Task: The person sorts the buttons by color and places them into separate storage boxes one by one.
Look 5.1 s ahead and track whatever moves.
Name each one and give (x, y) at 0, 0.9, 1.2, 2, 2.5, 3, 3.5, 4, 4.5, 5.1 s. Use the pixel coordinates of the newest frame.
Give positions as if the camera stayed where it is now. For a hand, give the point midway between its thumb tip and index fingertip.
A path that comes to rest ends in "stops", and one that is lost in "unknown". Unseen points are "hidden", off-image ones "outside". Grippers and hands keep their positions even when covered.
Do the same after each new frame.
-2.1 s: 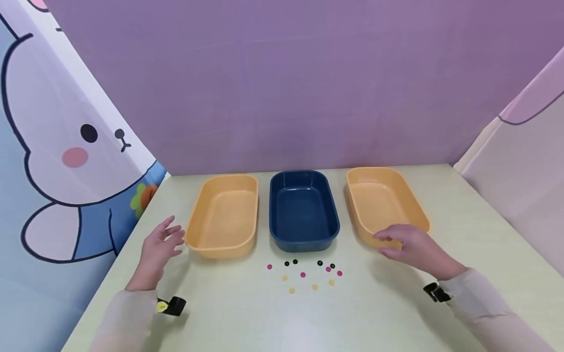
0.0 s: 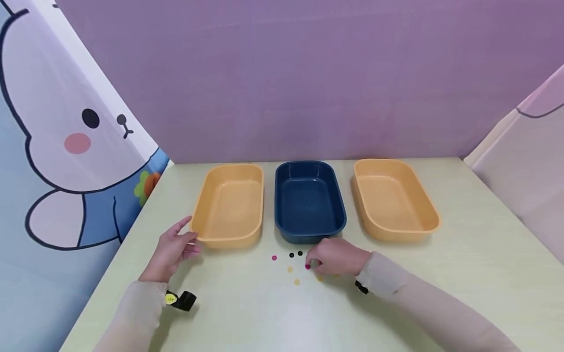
small yellow button: (297, 282) (297, 282) (297, 282) (297, 282) (297, 282) (298, 280) (294, 275) (287, 259) (276, 237) (259, 219)
right hand: (311, 269) (294, 279) (294, 285) (295, 285) (295, 285) (298, 282) (293, 277) (286, 263) (275, 238) (257, 223)

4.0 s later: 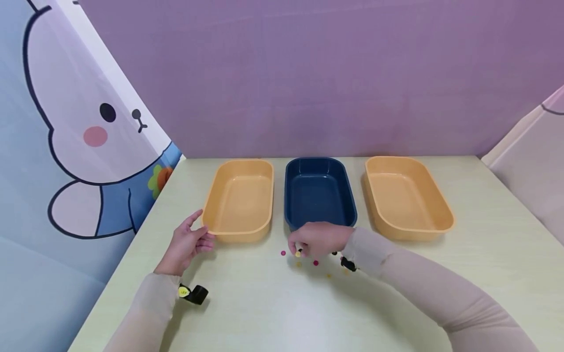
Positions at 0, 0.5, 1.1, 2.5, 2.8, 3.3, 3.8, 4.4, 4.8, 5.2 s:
small yellow button: (298, 254) (287, 232) (270, 214) (239, 198) hidden hidden hidden hidden hidden hidden
right hand: (296, 258) (285, 233) (268, 218) (236, 201) (237, 202) (245, 213) (271, 220) (306, 243) (340, 253) (355, 262)

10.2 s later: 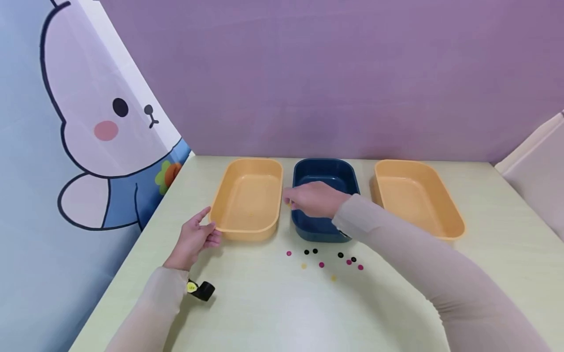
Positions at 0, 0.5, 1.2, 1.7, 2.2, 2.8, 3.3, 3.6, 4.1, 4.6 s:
small yellow button: (290, 203) (264, 202) (238, 195) hidden hidden hidden hidden hidden hidden hidden
right hand: (286, 208) (258, 201) (238, 198) (236, 198) (261, 220) (310, 259) (331, 269) (329, 275) (327, 286) (326, 287)

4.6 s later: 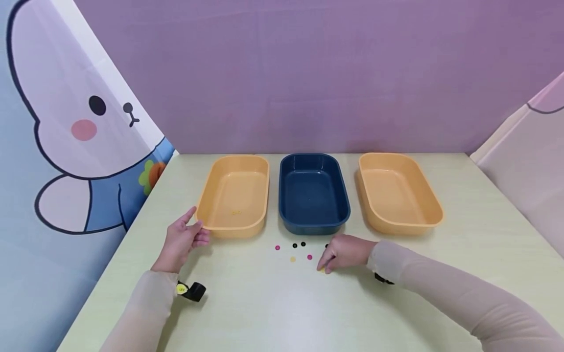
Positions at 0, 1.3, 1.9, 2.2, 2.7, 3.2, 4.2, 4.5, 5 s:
small yellow button: (323, 270) (323, 270) (319, 246) (307, 237) (282, 220) (266, 202) (241, 197) (234, 192) hidden
right hand: (321, 274) (324, 272) (318, 245) (306, 237) (279, 218) (263, 201) (238, 197) (231, 192) (234, 188)

